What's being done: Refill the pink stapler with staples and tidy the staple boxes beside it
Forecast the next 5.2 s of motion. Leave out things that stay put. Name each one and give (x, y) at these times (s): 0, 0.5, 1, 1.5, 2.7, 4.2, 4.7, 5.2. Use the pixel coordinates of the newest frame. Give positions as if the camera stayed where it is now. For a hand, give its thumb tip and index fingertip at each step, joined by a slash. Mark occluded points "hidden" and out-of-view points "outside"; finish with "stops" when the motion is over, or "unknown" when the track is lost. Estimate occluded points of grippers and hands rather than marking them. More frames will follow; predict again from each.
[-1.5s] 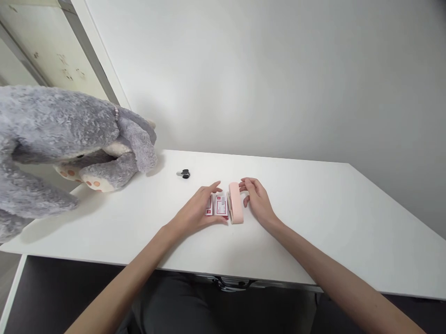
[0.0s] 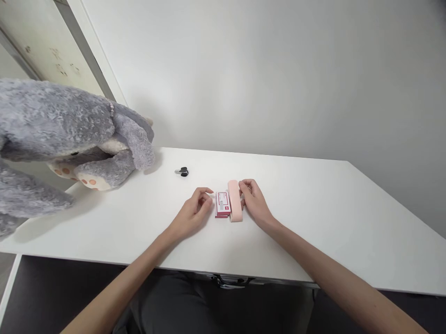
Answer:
pink stapler: (236, 200) (236, 200) (236, 200) (236, 200) (236, 200) hidden hidden (324, 195)
black-headed key: (183, 172) (183, 172) (185, 172) (213, 184) (222, 191) hidden hidden hidden
left hand: (211, 199)/(213, 196) (204, 202)/(210, 193) (187, 183)/(184, 168) (203, 196)/(216, 183) (204, 200)/(214, 180) (187, 197)/(191, 193) stops

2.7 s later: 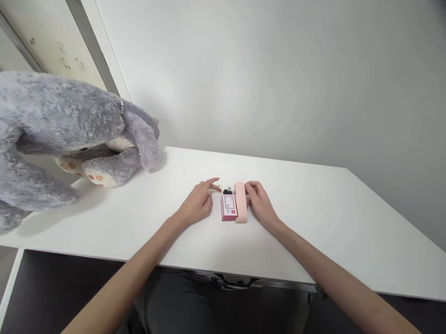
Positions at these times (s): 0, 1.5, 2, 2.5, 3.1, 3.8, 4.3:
pink stapler: (241, 202) hidden hidden (327, 199) (329, 204) stops
black-headed key: (227, 191) hidden hidden hidden (304, 194) stops
left hand: (210, 200)/(220, 180) (193, 196)/(196, 192) (192, 196)/(196, 191) (194, 195)/(197, 191) stops

